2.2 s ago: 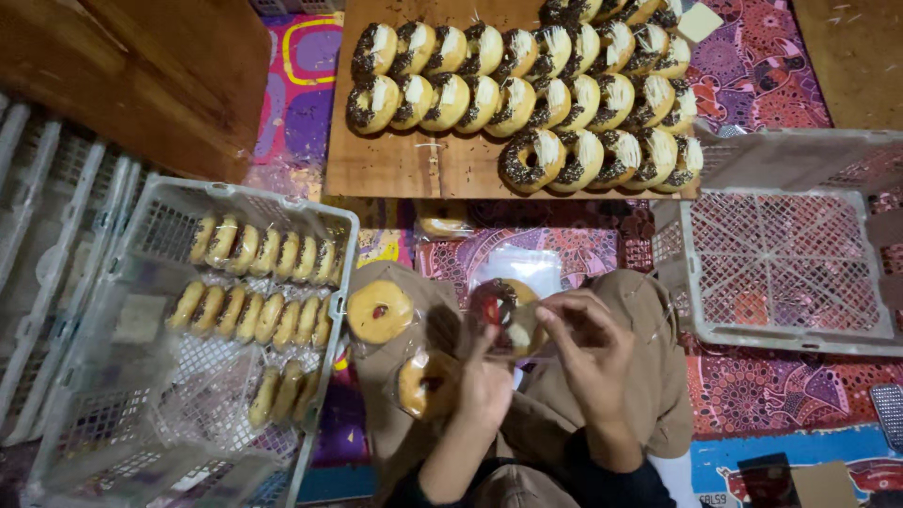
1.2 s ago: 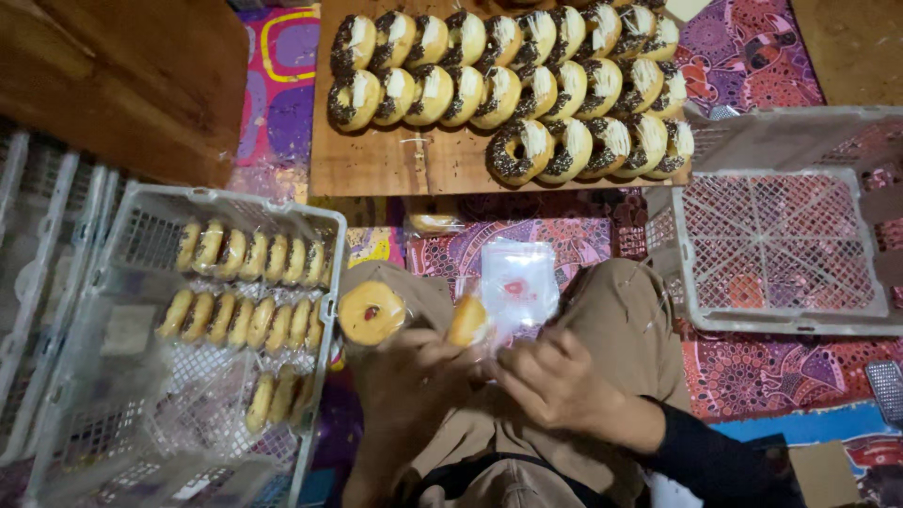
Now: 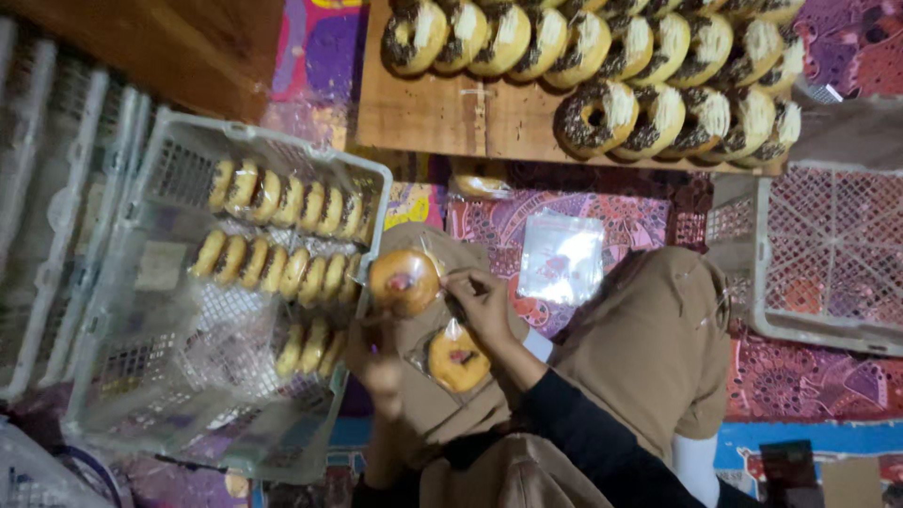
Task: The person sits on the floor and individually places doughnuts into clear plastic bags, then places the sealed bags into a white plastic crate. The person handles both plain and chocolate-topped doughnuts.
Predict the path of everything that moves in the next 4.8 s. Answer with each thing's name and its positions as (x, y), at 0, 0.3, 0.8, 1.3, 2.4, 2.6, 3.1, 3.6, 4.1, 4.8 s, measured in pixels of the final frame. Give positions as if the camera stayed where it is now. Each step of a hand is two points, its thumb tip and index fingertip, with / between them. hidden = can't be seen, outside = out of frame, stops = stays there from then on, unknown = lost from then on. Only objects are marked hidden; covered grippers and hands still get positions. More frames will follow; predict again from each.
bagged doughnut: (405, 279) (405, 281) (404, 270) (541, 352) (253, 326) (282, 327) (280, 326) (254, 330) stops
bagged doughnut: hidden hidden (407, 289) (521, 356) (237, 317) (262, 322) (259, 321) (233, 326) stops
bagged doughnut: (459, 357) (459, 357) (459, 357) (465, 365) (220, 314) (225, 315) (239, 317) (212, 324) stops
bagged doughnut: (480, 181) (480, 181) (480, 181) (480, 181) (480, 181) (480, 181) (465, 195) (505, 261) (301, 319) (189, 324)
left hand: (386, 316)/(379, 315) (388, 316)/(381, 326) (387, 310)/(383, 291) (465, 372)/(443, 337) (264, 325)/(216, 309) (295, 329)/(242, 315) (263, 317)/(221, 309) (509, 294)/(459, 239) (313, 326)/(272, 315) (194, 349)/(160, 361)
right hand: (445, 280)/(444, 280) (446, 282)/(451, 278) (407, 279)/(429, 226) (551, 356)/(541, 340) (469, 308)/(464, 259) (504, 262)/(504, 250) (458, 183)/(489, 194) (498, 277)/(521, 235) (536, 255)/(489, 261) (590, 280)/(554, 284)

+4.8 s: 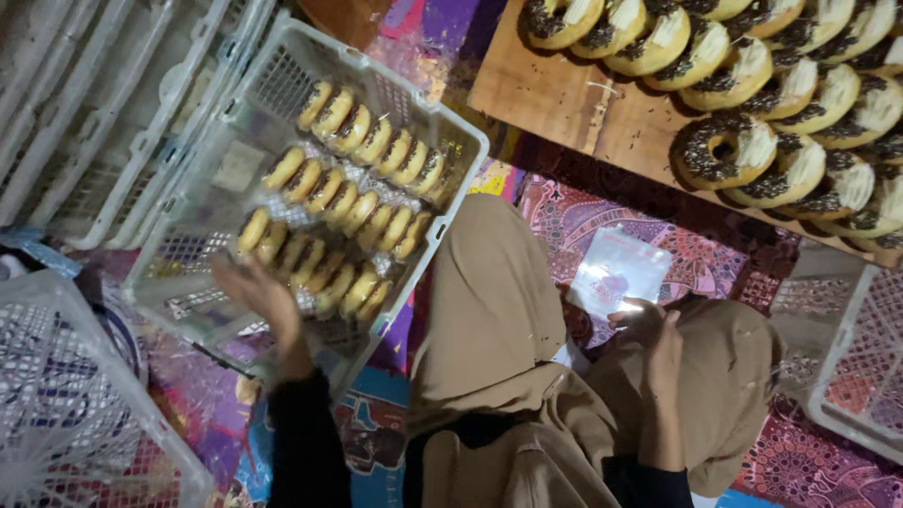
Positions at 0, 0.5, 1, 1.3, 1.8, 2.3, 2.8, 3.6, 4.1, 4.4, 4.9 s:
bagged doughnut: (253, 230) (253, 230) (253, 230) (253, 230) (253, 230) (264, 221) (275, 214) stops
clear plastic bag with red logo: hidden hidden hidden hidden hidden hidden hidden (629, 293) (635, 294) (655, 308) (715, 306)
left hand: (253, 255)/(218, 257) (332, 293)/(353, 298) (278, 274)/(299, 250) (281, 254)/(304, 235) (282, 249)/(301, 222) (252, 238)/(235, 223) (240, 247)/(263, 220) (307, 266)/(346, 250) (313, 291)/(311, 268) (590, 320)/(580, 277) (678, 320)/(684, 256)
right hand: (676, 309)/(628, 300) (651, 274)/(661, 252) (628, 280)/(634, 258) (627, 278)/(639, 248) (628, 269)/(637, 248) (622, 269)/(632, 240) (617, 270)/(631, 244) (621, 275)/(626, 265) (659, 277)/(650, 262) (683, 330)/(672, 303) (735, 314)/(764, 270)

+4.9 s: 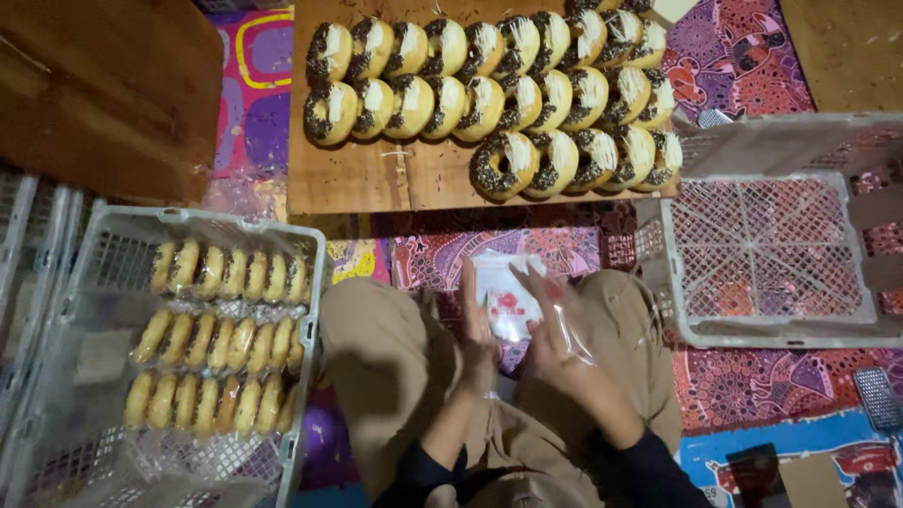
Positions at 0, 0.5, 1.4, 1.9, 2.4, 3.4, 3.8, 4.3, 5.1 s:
chocolate and cheese topped doughnut: (504, 165) (504, 165) (506, 301) (547, 327) (532, 309) (527, 301) (515, 306) (474, 276) (526, 359)
clear plastic bag with red logo: (508, 305) (403, 265) (444, 286) (441, 294) (452, 293) (452, 292) (450, 292) (462, 278) (523, 379)
left hand: (483, 331)/(475, 275) (377, 262)/(373, 245) (419, 286)/(432, 250) (401, 285)/(408, 249) (432, 309)/(417, 249) (433, 308)/(422, 245) (440, 316)/(417, 245) (480, 306)/(494, 269) (513, 390)/(516, 381)
right hand: (521, 305)/(527, 260) (523, 210)/(536, 119) (505, 335)/(544, 295) (540, 368)/(576, 339) (524, 347)/(569, 310) (523, 338)/(561, 289) (517, 348)/(549, 295) (481, 333)/(517, 273) (558, 379)/(538, 349)

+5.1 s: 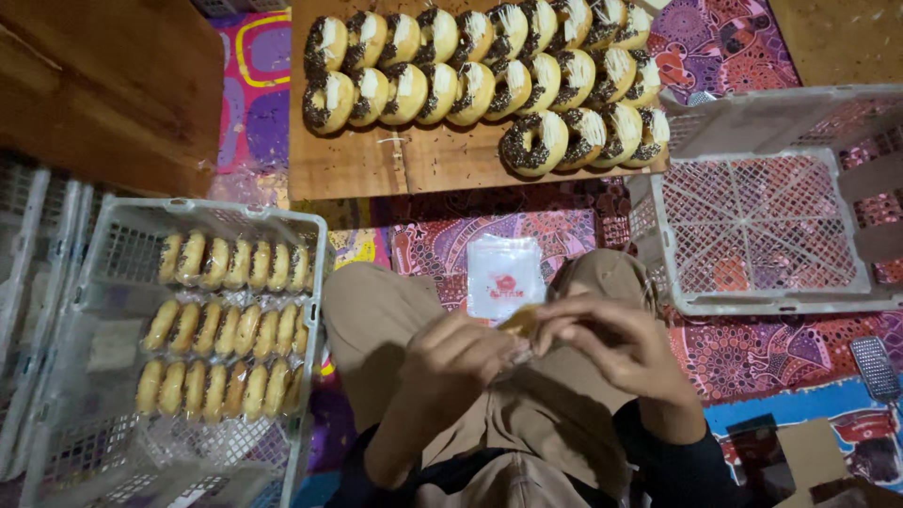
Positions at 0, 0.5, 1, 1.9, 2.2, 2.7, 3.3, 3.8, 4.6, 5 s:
chocolate and cheese topped doughnut: (521, 322) (468, 311) (421, 359) (387, 289) (436, 234) stops
chocolate and cheese topped doughnut: (533, 143) (533, 143) (533, 143) (533, 143) (533, 143) (533, 143) (533, 143) (514, 242) (501, 283) (492, 294)
clear plastic bag with red logo: (516, 336) (469, 318) (421, 360) (387, 289) (436, 235) stops
clear plastic bag with red logo: (504, 278) (504, 278) (504, 278) (504, 278) (490, 261) (501, 254) (426, 222) (423, 226) (487, 279) (496, 299)
left hand: (509, 353)/(511, 344) (466, 371)/(469, 340) (379, 351)/(378, 344) (365, 311)/(360, 315) (418, 238)/(415, 237) (526, 266)/(526, 271) (408, 235)/(415, 231) (367, 253)/(402, 213) (489, 305)/(504, 234) (489, 320)/(521, 245)
right hand: (550, 336)/(531, 309) (489, 364)/(492, 348) (486, 363)/(470, 294) (452, 280)/(467, 274) (504, 254)/(501, 242) (516, 302)/(506, 286) (526, 220)/(529, 161) (525, 277)/(546, 210) (517, 330)/(546, 282) (501, 343)/(531, 276)

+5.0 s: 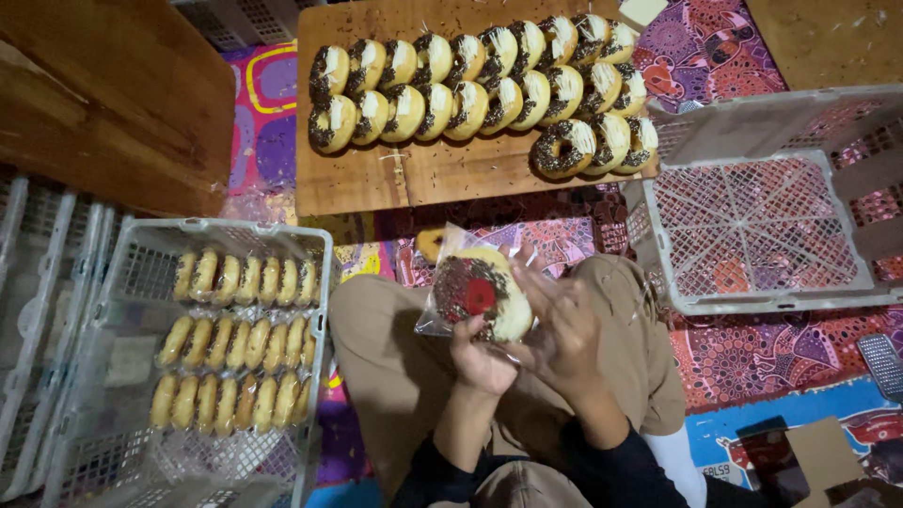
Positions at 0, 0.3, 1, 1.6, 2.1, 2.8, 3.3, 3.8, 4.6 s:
chocolate and cheese topped doughnut: (481, 295) (474, 294) (524, 389) (392, 316) (452, 366) (383, 322) (431, 260) (435, 245) (433, 249)
clear plastic bag with red logo: (471, 288) (467, 291) (520, 381) (390, 315) (448, 368) (383, 324) (429, 260) (435, 246) (434, 250)
clear plastic bag with red logo: hidden hidden (497, 287) (497, 287) (497, 287) (497, 287) (487, 282) (498, 275) (460, 259)
left hand: (479, 319)/(509, 248) (469, 313)/(490, 265) (496, 363)/(495, 366) (389, 331)/(394, 317) (404, 319)/(418, 321) (354, 341)/(347, 345) (405, 260)/(397, 267) (432, 250)/(425, 237) (439, 246)/(445, 240)
right hand: (493, 343)/(518, 276) (534, 350)/(544, 344) (510, 349)/(491, 322) (557, 279)/(564, 270) (462, 337)/(450, 328) (415, 318)/(416, 326) (494, 283)/(500, 268) (513, 283)/(514, 275) (511, 294)/(487, 250)

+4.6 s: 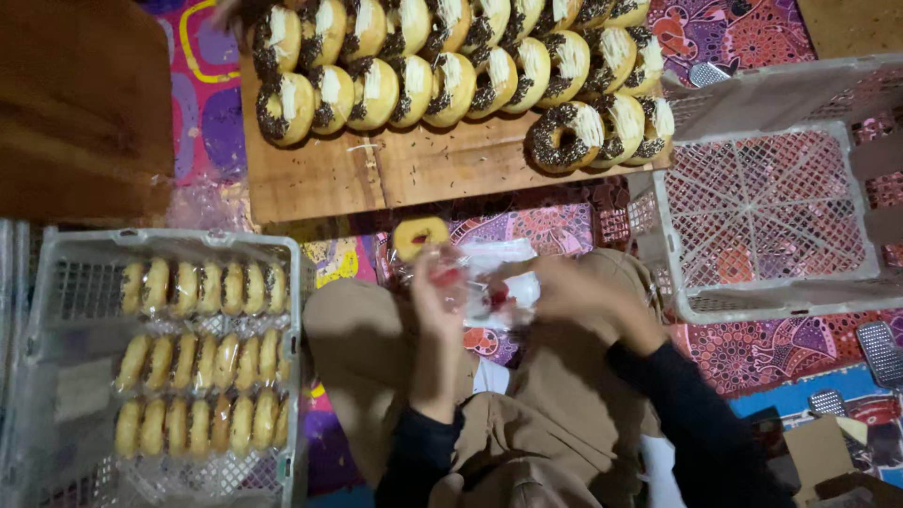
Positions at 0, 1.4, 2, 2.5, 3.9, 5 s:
chocolate and cheese topped doughnut: (566, 137) (517, 313) (539, 423) (527, 441) (415, 392) (434, 392)
clear plastic bag with red logo: (451, 279) (508, 327) (533, 447) (520, 473) (399, 410) (406, 421)
left hand: (428, 250)/(434, 240) (506, 316)/(534, 295) (523, 387)/(522, 388) (495, 405)/(492, 412) (386, 403)/(384, 380) (365, 366)/(373, 363)
right hand: (510, 314)/(482, 263) (564, 372)/(575, 363) (522, 385)/(520, 366) (513, 423)/(491, 394) (571, 259)/(560, 212) (459, 332)/(453, 336)

